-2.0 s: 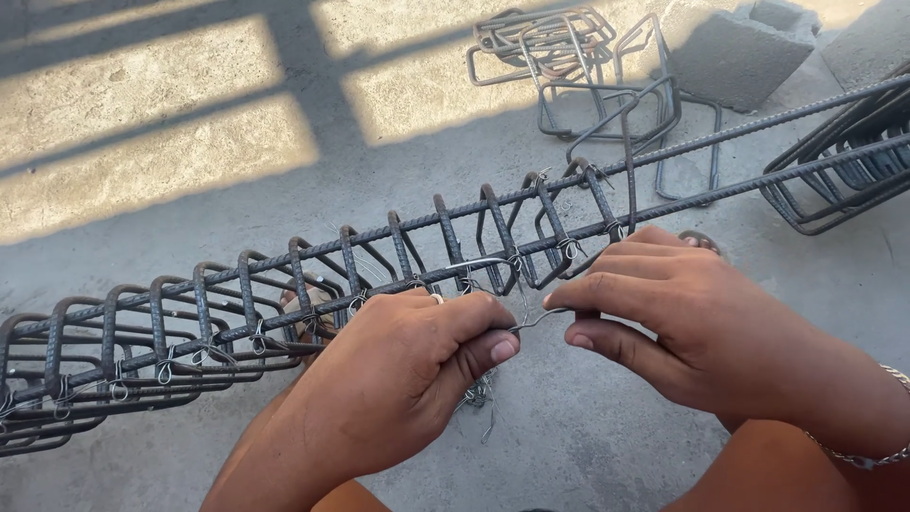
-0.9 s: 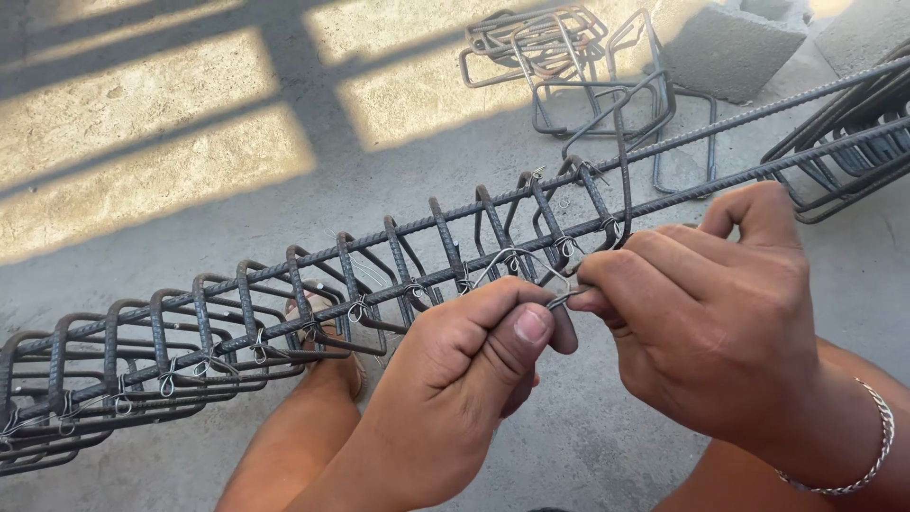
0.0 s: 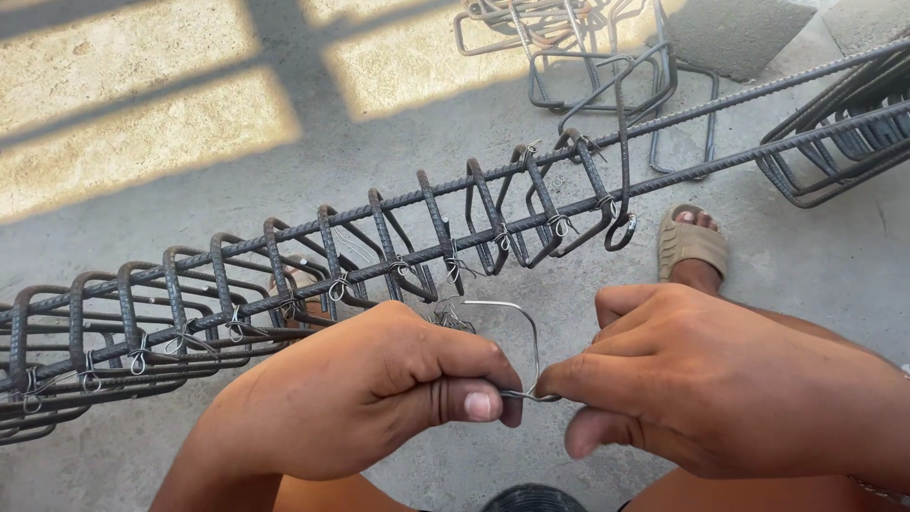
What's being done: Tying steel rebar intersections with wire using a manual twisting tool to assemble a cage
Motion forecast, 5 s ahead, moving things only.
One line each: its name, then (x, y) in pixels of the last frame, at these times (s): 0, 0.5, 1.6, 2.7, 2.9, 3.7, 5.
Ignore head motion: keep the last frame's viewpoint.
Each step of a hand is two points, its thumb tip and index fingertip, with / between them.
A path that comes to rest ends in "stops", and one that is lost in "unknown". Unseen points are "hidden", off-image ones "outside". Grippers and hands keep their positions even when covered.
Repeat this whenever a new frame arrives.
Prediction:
short piece of tie wire: (532, 393) (564, 471) (565, 334) (510, 378) (514, 374) (525, 357) (500, 298)
left hand: (490, 411)/(497, 430) (524, 458)/(519, 499) (517, 344)/(514, 389) (479, 382)/(450, 396) (481, 379)/(451, 394) (498, 369)/(467, 379) (469, 312)/(456, 346)
right hand: (580, 459)/(568, 417) (612, 450)/(591, 395) (588, 356)/(584, 349) (565, 351)/(545, 332) (578, 352)/(578, 345) (590, 353)/(592, 330) (576, 300)/(571, 260)

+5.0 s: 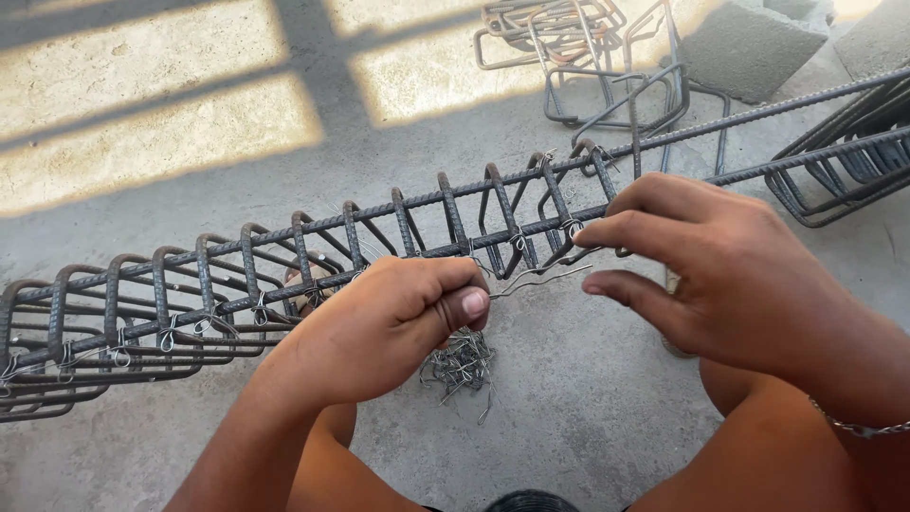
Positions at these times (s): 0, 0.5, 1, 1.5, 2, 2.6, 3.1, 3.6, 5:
short piece of tie wire: (515, 286) (529, 310) (534, 314) (521, 297) (522, 297) (540, 267) (558, 223) (521, 243) (525, 281)
left hand: (484, 298)/(470, 332) (495, 311)/(478, 357) (502, 316)/(480, 363) (480, 298)/(469, 347) (486, 287)/(467, 331) (489, 269)/(494, 320) (499, 238)/(516, 287) (464, 248)/(476, 303) (503, 270)/(504, 320)
right hand: (591, 290)/(586, 250) (580, 287)/(592, 273) (595, 269)/(619, 298) (591, 280)/(576, 270) (612, 291)/(588, 287) (573, 265)/(599, 251) (581, 204)/(628, 229) (569, 256)/(575, 236) (552, 293)/(545, 266)

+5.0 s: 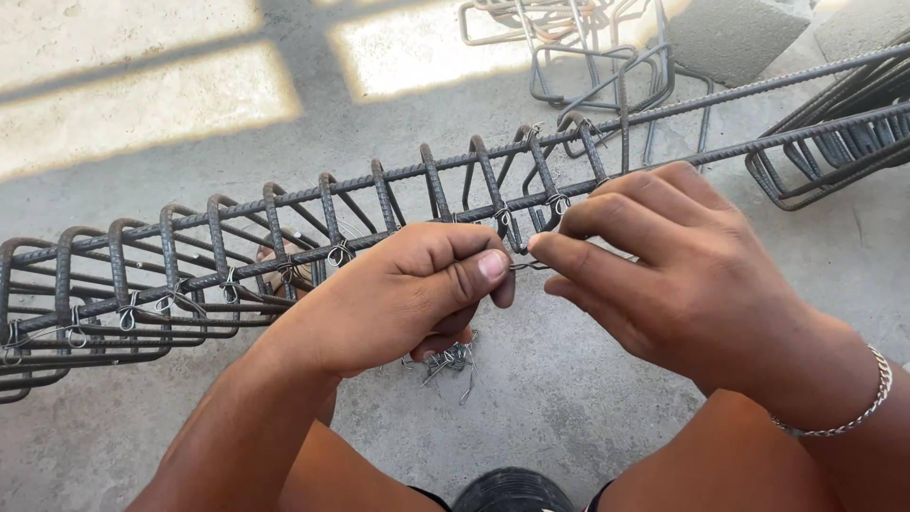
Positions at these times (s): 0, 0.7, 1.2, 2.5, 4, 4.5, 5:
short piece of tie wire: (523, 265) (534, 233) (532, 289) (600, 262) (451, 178) (470, 152) (468, 146)
steel twisting hook with loop handle: (624, 137) (624, 137) (624, 137) (624, 137) (627, 152) (615, 141) (723, 73)
left hand: (502, 253)/(502, 304) (515, 225)/(530, 237) (540, 281)/(531, 302) (576, 290)/(578, 339) (446, 171)/(451, 177) (461, 172)/(464, 171) (447, 178)/(455, 174)
right hand: (550, 277)/(545, 249) (530, 274)/(514, 284) (566, 259)/(539, 213) (545, 232)/(522, 244) (617, 183)/(633, 143) (629, 215)/(602, 151) (712, 96)/(708, 20)

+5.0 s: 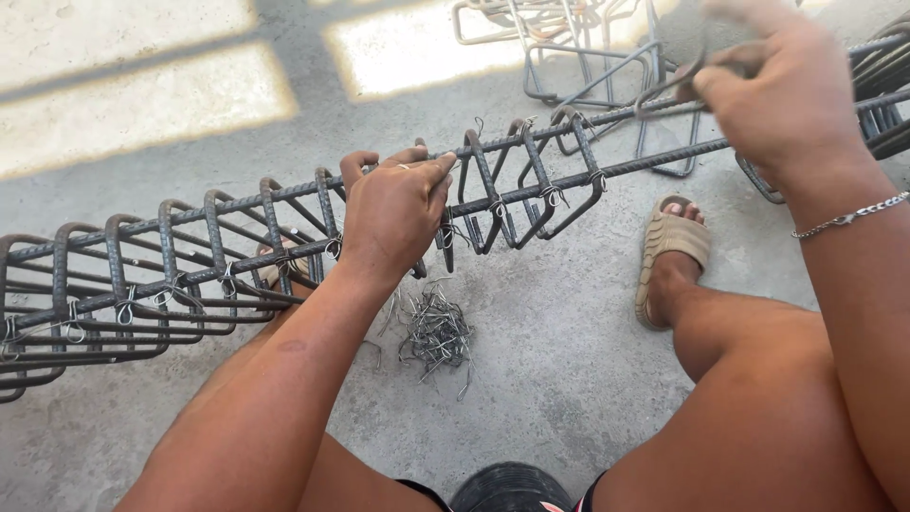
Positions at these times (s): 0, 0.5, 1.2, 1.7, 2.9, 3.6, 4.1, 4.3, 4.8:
short piece of tie wire: (466, 142) (465, 144) (467, 150) (466, 148) (475, 136) (482, 137) (483, 129) (481, 132) (475, 135)
steel twisting hook with loop handle: (718, 64) outside (657, 80) (650, 88) (589, 113) (575, 135) (563, 152) (556, 169) (553, 180)
left hand: (446, 174)/(454, 170) (450, 171)/(454, 165) (448, 174)/(455, 167) (449, 172)/(454, 168) (452, 184)/(459, 178) (445, 183)/(450, 187) (451, 131)/(459, 148) (461, 122)/(460, 138) (457, 122)/(461, 116)
right hand: (707, 87)/(702, 12) (726, 58)/(706, 7) (693, 52)/(682, 69) (672, 74)/(670, 102) (620, 88)/(623, 147) (584, 150)/(597, 186) (553, 190)/(572, 217) (550, 208)/(569, 229) (553, 230)/(564, 256)

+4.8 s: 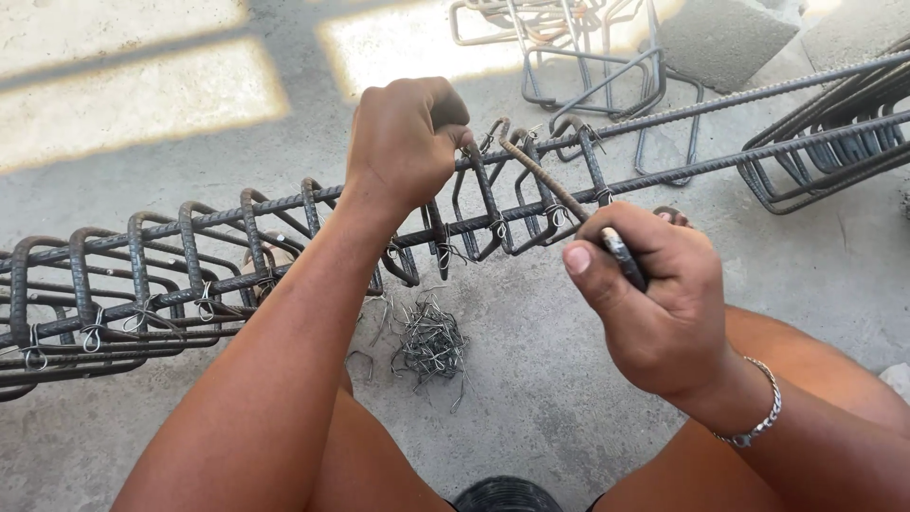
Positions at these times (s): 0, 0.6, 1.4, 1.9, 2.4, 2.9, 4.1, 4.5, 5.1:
short piece of tie wire: (482, 144) (481, 138) (478, 155) (473, 154) (478, 153) (505, 144) (535, 151) (511, 152) (483, 153)
steel twisting hook with loop handle: (569, 201) (530, 215) (495, 228) (479, 229) (457, 265) (604, 159) (543, 126) (442, 112) (351, 112)
left hand: (463, 129)/(468, 124) (500, 101)/(488, 80) (491, 147)/(494, 151) (493, 153)/(487, 152) (502, 143)/(500, 134) (484, 111)/(478, 96) (524, 140)/(529, 140) (484, 113)/(512, 110) (366, 102)/(390, 78)
right hand: (566, 252)/(575, 278) (509, 296)/(538, 312) (460, 326)/(498, 320) (439, 327)/(474, 330) (439, 368)/(451, 348) (609, 193)/(622, 234) (595, 224)/(585, 179) (597, 258)/(581, 232) (637, 343)/(626, 315)

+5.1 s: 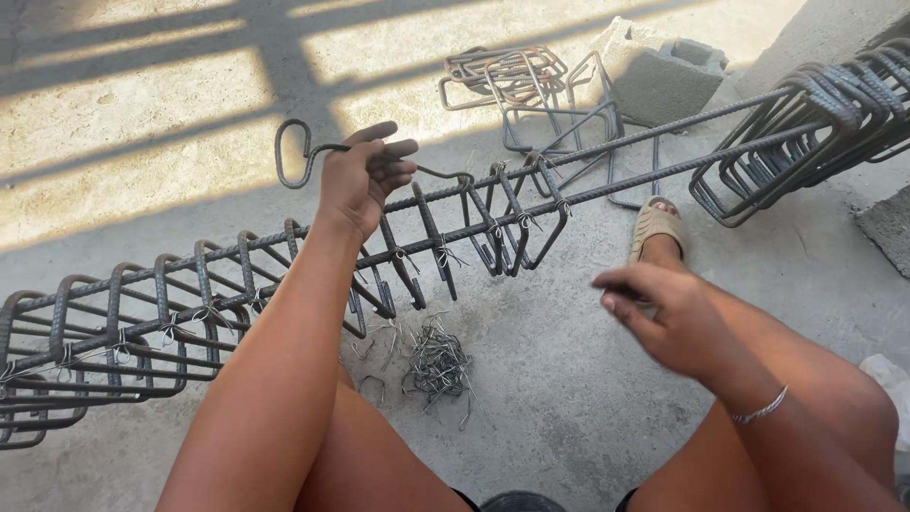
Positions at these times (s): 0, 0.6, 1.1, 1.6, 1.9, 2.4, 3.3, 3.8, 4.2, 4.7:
steel twisting hook with loop handle: (363, 152) (579, 275) (753, 256) (593, 281) (591, 273) (579, 269) (569, 282) (592, 330) (606, 317) (598, 331)
left hand: (374, 143)/(391, 127) (598, 275)/(607, 298) (471, 222)/(474, 210) (474, 255)/(469, 166) (479, 247)/(452, 158) (476, 243)/(459, 177) (478, 242)/(454, 179) (487, 234)/(474, 219) (493, 377)/(488, 369) (459, 394)/(459, 361)
right hand: (603, 307)/(591, 287) (581, 371)/(590, 311) (703, 309)/(731, 270) (595, 324)/(597, 293) (590, 311)/(588, 277) (581, 308)/(577, 270) (575, 321)/(571, 285) (584, 348)/(569, 342) (577, 327)/(572, 318) (569, 334)/(561, 330)

